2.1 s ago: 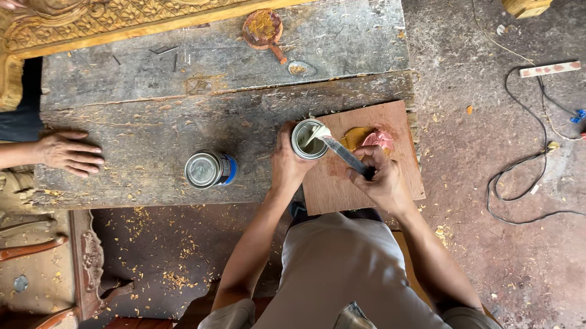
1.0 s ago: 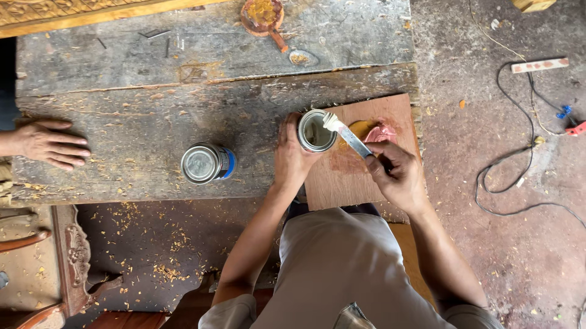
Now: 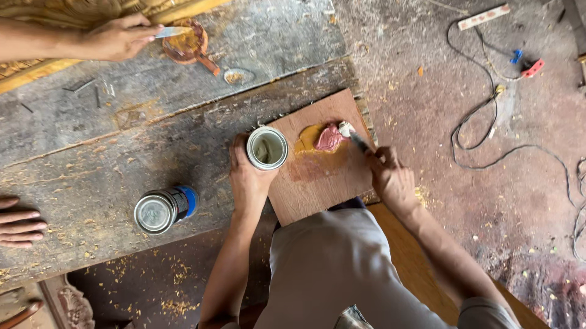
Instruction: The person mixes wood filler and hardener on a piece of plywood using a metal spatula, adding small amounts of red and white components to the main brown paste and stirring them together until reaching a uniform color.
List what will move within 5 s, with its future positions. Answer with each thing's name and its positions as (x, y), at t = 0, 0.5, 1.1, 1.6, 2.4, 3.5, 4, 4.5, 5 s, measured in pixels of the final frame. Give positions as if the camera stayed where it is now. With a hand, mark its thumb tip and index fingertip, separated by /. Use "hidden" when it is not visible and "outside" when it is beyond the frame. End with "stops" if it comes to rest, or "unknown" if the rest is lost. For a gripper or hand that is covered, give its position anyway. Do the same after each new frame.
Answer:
metal spatula with black handle: (363, 146) (370, 149) (332, 165) (284, 162) (287, 168) (298, 173) (300, 164) (300, 157) (300, 163)
yellow-labelled tin can: (266, 148) (267, 150) (274, 152) (272, 157) (273, 160) (272, 158) (263, 154) (271, 150) (265, 149)
left hand: (281, 156)/(243, 134) (282, 161)/(245, 136) (287, 163)/(247, 136) (283, 168)/(260, 147) (277, 170)/(263, 147) (275, 165)/(257, 147) (278, 163)/(242, 142) (282, 159)/(244, 137) (282, 159)/(240, 138)
right hand: (380, 164)/(368, 155) (389, 168)/(374, 158) (360, 173)/(349, 165) (305, 177)/(289, 165) (312, 185)/(294, 166) (308, 171)/(301, 172) (316, 173)/(315, 160) (315, 170)/(312, 153) (309, 175)/(311, 156)

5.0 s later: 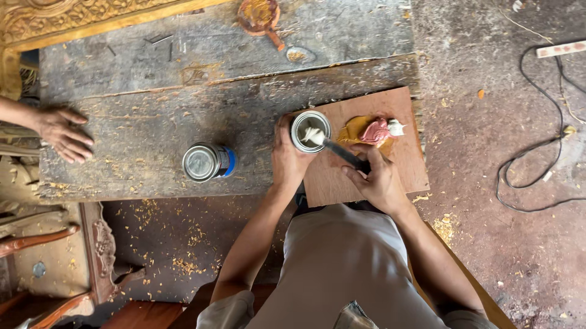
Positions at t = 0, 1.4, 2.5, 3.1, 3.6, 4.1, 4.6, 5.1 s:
metal spatula with black handle: (342, 153) (347, 141) (408, 129) (415, 130) (434, 121) (338, 151) (322, 150) (329, 148)
yellow-labelled tin can: (310, 132) (308, 133) (308, 131) (310, 132) (312, 132) (310, 142) stops
left hand: (323, 145)/(290, 116) (321, 148)/(284, 117) (322, 142)/(289, 115) (324, 143)/(290, 115) (325, 144)/(291, 116) (319, 153)/(297, 127) (316, 151)/(300, 132) (315, 150)/(302, 133)
right hand: (348, 167)/(355, 148) (359, 158)/(358, 150) (426, 135)/(421, 138) (434, 134)/(419, 136) (446, 131)/(435, 126) (363, 169)/(352, 154) (352, 173)/(334, 156) (345, 162)/(334, 148)

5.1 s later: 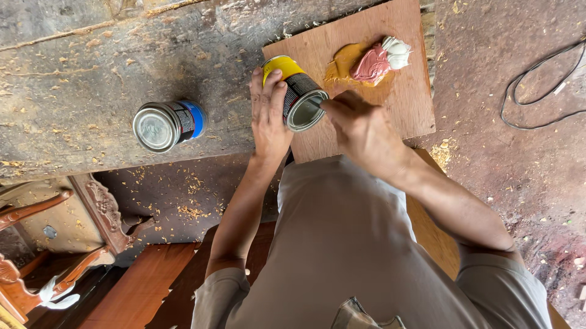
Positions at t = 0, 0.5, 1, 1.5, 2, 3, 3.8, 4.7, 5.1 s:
metal spatula with black handle: (318, 104) (319, 113) (323, 116) (328, 110) (327, 112) (327, 106) (428, 63) (422, 52) (424, 56)
yellow-labelled tin can: (296, 93) (293, 93) (285, 93) (284, 90) (282, 90) (285, 88) (223, 77) (205, 90) (205, 90)
round metal can lid: (155, 129) (155, 129) (155, 129) (155, 129) (155, 129) (155, 129) (155, 129) (147, 144) (191, 89)
left hand: (301, 102)/(282, 84) (300, 101)/(276, 83) (301, 99)/(260, 76) (304, 99)/(256, 75) (306, 100)/(253, 76) (303, 101)/(254, 73) (259, 82)/(198, 77) (180, 143)/(122, 134) (229, 98)/(168, 70)
right hand: (338, 120)/(324, 104) (332, 114)/(324, 109) (345, 124)/(342, 109) (346, 125)/(345, 106) (337, 132)/(344, 112) (336, 126)/(340, 105) (441, 74)/(440, 63) stops

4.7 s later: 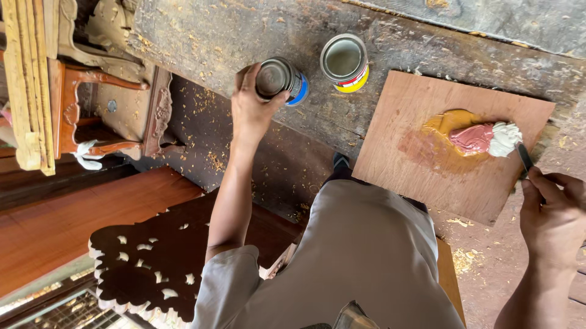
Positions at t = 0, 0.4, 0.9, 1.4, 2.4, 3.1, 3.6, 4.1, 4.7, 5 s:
metal spatula with black handle: (525, 155) (524, 159) (520, 150) (515, 153) (519, 154) (516, 150) (473, 166) (465, 148) (474, 145) (484, 141)
round metal can lid: (272, 79) (342, 61) (328, 69) stops
left hand: (287, 95)/(256, 61) (351, 88)/(327, 39) (369, 107)/(349, 60) (381, 193)/(383, 166) (385, 195)/(387, 167) (380, 198)/(385, 172) (380, 194)/(385, 170) stops
right hand: (530, 185)/(536, 177) (529, 183)/(534, 176) (529, 179)/(530, 170) (535, 179)/(530, 169) (532, 162)/(534, 158) (530, 160)/(529, 155) (477, 176)/(482, 168) (476, 156)/(473, 157) (489, 148)/(482, 154) (499, 147)/(489, 152)

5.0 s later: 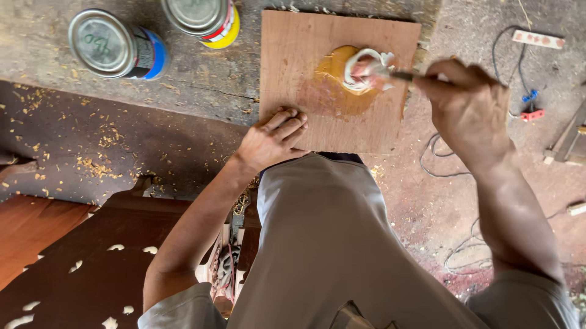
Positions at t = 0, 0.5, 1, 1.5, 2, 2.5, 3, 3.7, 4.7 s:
metal spatula with black handle: (403, 76) (395, 84) (412, 70) (392, 85) (384, 98) (421, 59) (397, 77) (376, 79) (392, 49)
right hand: (418, 81)/(408, 88) (412, 75)/(402, 84) (423, 81)/(425, 78) (408, 86)/(410, 87) (393, 109)/(394, 107) (427, 81)/(422, 83) (420, 77)/(407, 81) (416, 78)/(403, 83) (418, 61)/(408, 66)

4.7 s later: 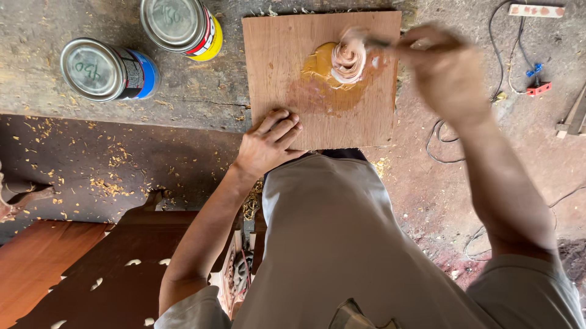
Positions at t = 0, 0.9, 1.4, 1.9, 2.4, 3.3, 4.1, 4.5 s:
metal spatula with black handle: (381, 43) (365, 64) (394, 46) (390, 61) (395, 30) (406, 49) (382, 69) (354, 66)
right hand: (408, 53)/(400, 59) (405, 53)/(388, 62) (417, 46)/(404, 54) (410, 54)/(407, 58) (411, 33)/(407, 37) (423, 73)/(420, 74) (397, 64)/(386, 73) (398, 60)/(379, 64)

